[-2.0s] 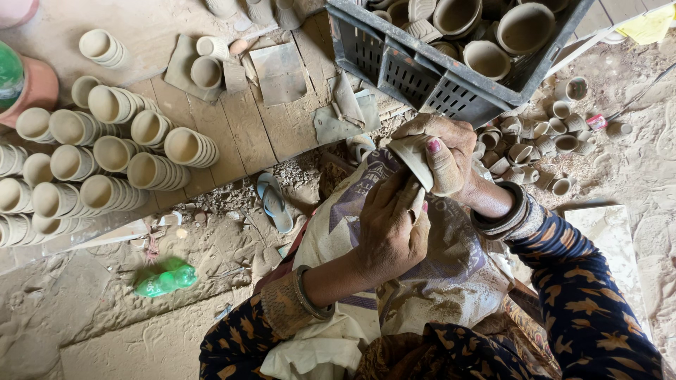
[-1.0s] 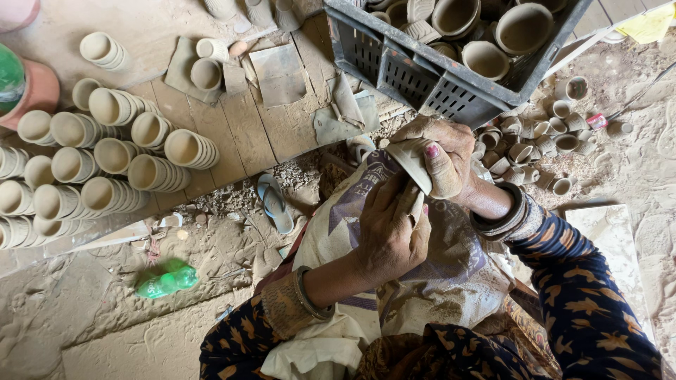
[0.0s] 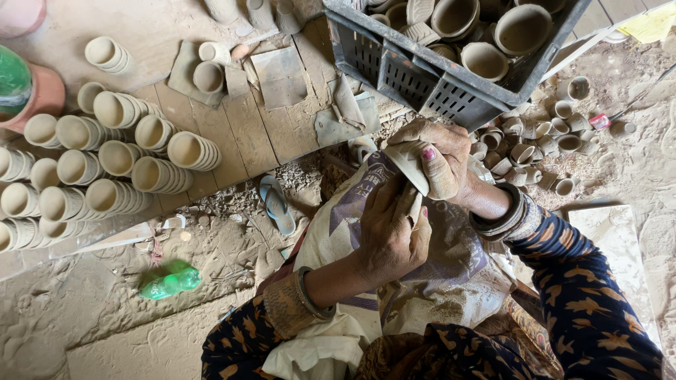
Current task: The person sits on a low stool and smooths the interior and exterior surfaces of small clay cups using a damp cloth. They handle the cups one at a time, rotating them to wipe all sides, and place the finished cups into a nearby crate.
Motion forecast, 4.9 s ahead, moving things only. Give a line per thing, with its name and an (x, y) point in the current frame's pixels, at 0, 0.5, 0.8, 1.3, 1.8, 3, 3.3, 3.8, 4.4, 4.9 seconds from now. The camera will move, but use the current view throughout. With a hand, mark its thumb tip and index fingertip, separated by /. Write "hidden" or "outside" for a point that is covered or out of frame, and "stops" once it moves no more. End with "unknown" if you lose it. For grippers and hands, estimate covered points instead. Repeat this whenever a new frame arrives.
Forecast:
small clay cup: (409, 164) (409, 162) (412, 155) (416, 160) (404, 157) (401, 159) (408, 164) (432, 145) (424, 138) (427, 163)
beige wiping cloth: (413, 205) (415, 205) (416, 196) (421, 199) (404, 193) (406, 199) (411, 206) (410, 189) (375, 160) (404, 200)
left hand: (423, 208)/(417, 168) (412, 193)/(415, 174) (418, 186)/(417, 167) (434, 194)/(420, 164) (416, 194)/(410, 173) (413, 194)/(405, 178) (412, 199)/(408, 179) (418, 212)/(426, 206) (381, 166)/(375, 138) (424, 216)/(423, 195)
right hand: (426, 147)/(394, 144) (408, 154)/(397, 131) (426, 126)/(396, 144) (419, 160)/(406, 134) (408, 123)/(385, 139) (403, 134)/(384, 134) (415, 150)/(390, 140) (454, 143)/(422, 126) (431, 90)/(395, 130) (445, 159)/(413, 138)

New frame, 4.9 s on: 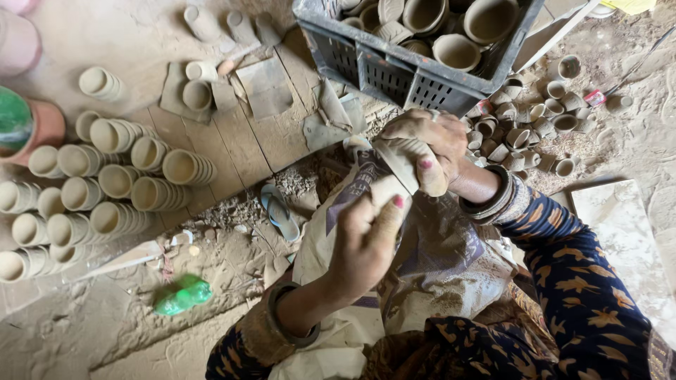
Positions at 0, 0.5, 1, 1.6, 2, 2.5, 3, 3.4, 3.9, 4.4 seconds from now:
small clay cup: (402, 160) (388, 143) (392, 154) (397, 146) (385, 147) (343, 152) (360, 158) (406, 117) (372, 133) (346, 166)
beige wiping cloth: (387, 197) (377, 176) (400, 195) (378, 178) (392, 190) (330, 186) (361, 187) (312, 152) (391, 195) (339, 176)
left hand: (407, 212)/(404, 192) (389, 188)/(391, 170) (395, 201)/(390, 178) (389, 176)/(402, 170) (391, 174)/(385, 161) (351, 182)/(354, 170) (373, 171)/(365, 166) (296, 174)/(299, 140) (392, 186)/(398, 162) (319, 133)/(330, 106)
right hand: (418, 154)/(388, 137) (395, 150)/(375, 126) (397, 139)/(383, 143) (402, 153)/(378, 131) (397, 125)/(375, 143) (341, 153)/(332, 149) (364, 126)/(348, 138) (407, 101)/(374, 115) (374, 104)/(352, 123) (346, 168)/(340, 162)

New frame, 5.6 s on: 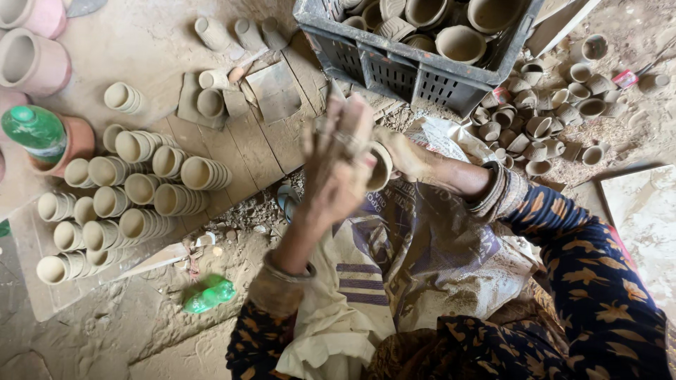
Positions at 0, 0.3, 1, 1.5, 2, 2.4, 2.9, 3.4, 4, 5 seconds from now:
small clay cup: (376, 166) (387, 159) (356, 181) (360, 178) (354, 183) (375, 119) (388, 79) (353, 140) (407, 134) (380, 136)
beige wiping cloth: (343, 137) (325, 137) (345, 170) (358, 199) (340, 148) (295, 154) (280, 147) (330, 135) (305, 137) (389, 173)
left hand: (377, 155)/(378, 119) (324, 166)/(323, 117) (331, 144)/(336, 112) (334, 149)/(353, 121) (335, 169)/(338, 132) (267, 141)/(288, 118) (261, 127)/(281, 129) (290, 133)/(314, 96) (272, 135)/(283, 130) (397, 166)/(391, 154)
right hand: (369, 143)/(359, 150) (376, 144)/(367, 152) (359, 176)/(349, 169) (360, 180)/(358, 155) (359, 192)/(357, 184) (361, 144)/(369, 92) (373, 104)/(364, 76) (351, 178)/(344, 128) (412, 89)/(375, 128) (380, 103)/(360, 125)

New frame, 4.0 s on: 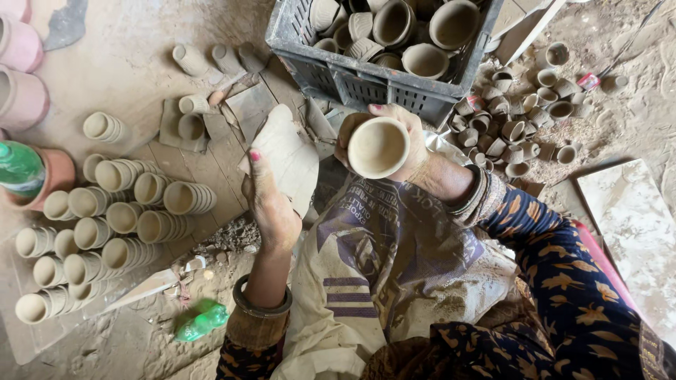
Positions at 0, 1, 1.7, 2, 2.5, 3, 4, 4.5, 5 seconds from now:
small clay cup: (378, 147) (355, 151) (359, 148) (384, 136) (374, 150) (364, 156) (367, 170) stops
beige wiping cloth: (285, 158) (366, 185) (359, 184) (272, 162) (360, 201) (373, 190) (352, 170) (377, 192) (304, 144)
left hand: (251, 159)/(264, 154) (372, 177)/(364, 166) (371, 193)/(381, 182) (280, 168)/(278, 147) (367, 179)/(364, 174) (379, 185)/(374, 172) (367, 172)/(360, 132) (371, 168)/(360, 134) (329, 147)/(319, 108)
right hand: (378, 104)/(348, 144) (350, 120)/(335, 142) (361, 124)/(349, 138) (381, 90)/(355, 127) (376, 119)/(344, 146) (370, 147)/(363, 141) (354, 146)/(340, 143) (354, 159)/(344, 154) (374, 178)/(352, 147)

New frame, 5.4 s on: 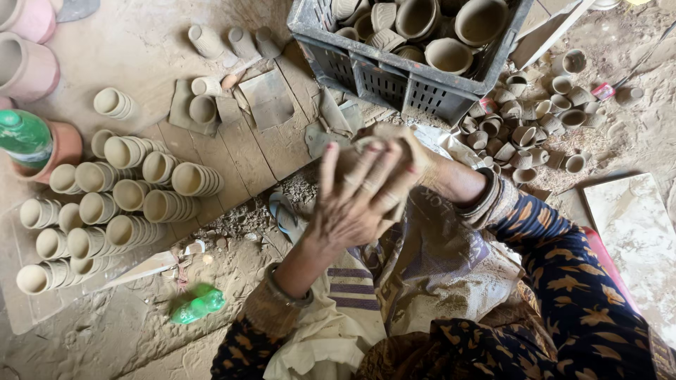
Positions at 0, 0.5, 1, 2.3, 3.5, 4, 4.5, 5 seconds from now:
small clay cup: (378, 150) (365, 175) (363, 205) (364, 177) (352, 93) (388, 127) (492, 178) (494, 199)
beige wiping cloth: (391, 201) (352, 169) (338, 161) (351, 172) (294, 119) (298, 139) (377, 177) (440, 224)
left hand: (412, 142)/(387, 104) (353, 162)/(354, 146) (316, 148)/(337, 129) (357, 176)/(345, 133) (261, 118)/(288, 90) (263, 136)/(286, 106) (337, 173)/(360, 124) (440, 237)/(437, 197)
right hand: (380, 155)/(363, 143) (359, 192)/(354, 177) (358, 191)/(347, 186) (349, 176)/(342, 167) (343, 131)/(335, 110) (426, 100)/(378, 114) (499, 140)/(458, 178) (503, 163)/(468, 205)

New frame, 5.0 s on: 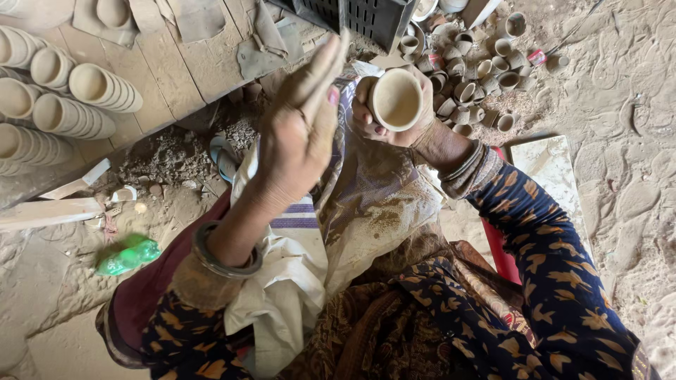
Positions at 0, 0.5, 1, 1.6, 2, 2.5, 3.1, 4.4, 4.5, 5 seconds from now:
small clay cup: (397, 100) (380, 113) (368, 114) (383, 120) (369, 122) (378, 124) (377, 130) (387, 109) (386, 106) (394, 121)
beige wiping cloth: (327, 79) (388, 151) (350, 149) (374, 152) (362, 154) (368, 159) (366, 166) (293, 133) (297, 130) (337, 58)
left hand: (327, 92)/(324, 47) (381, 153)/(382, 123) (367, 145)/(371, 139) (390, 162)/(394, 151) (383, 158)/(372, 135) (388, 164)/(385, 146) (383, 148)/(382, 142) (281, 131)/(292, 115) (280, 131)/(294, 117) (338, 68)/(344, 17)
right hand: (407, 67)/(373, 103) (398, 94)/(371, 100) (374, 99)/(361, 100) (390, 109)/(380, 103) (371, 112)/(358, 117) (387, 116)/(371, 110) (368, 114)/(364, 109) (400, 76)/(380, 84) (401, 75)/(380, 82) (396, 86)/(369, 112)

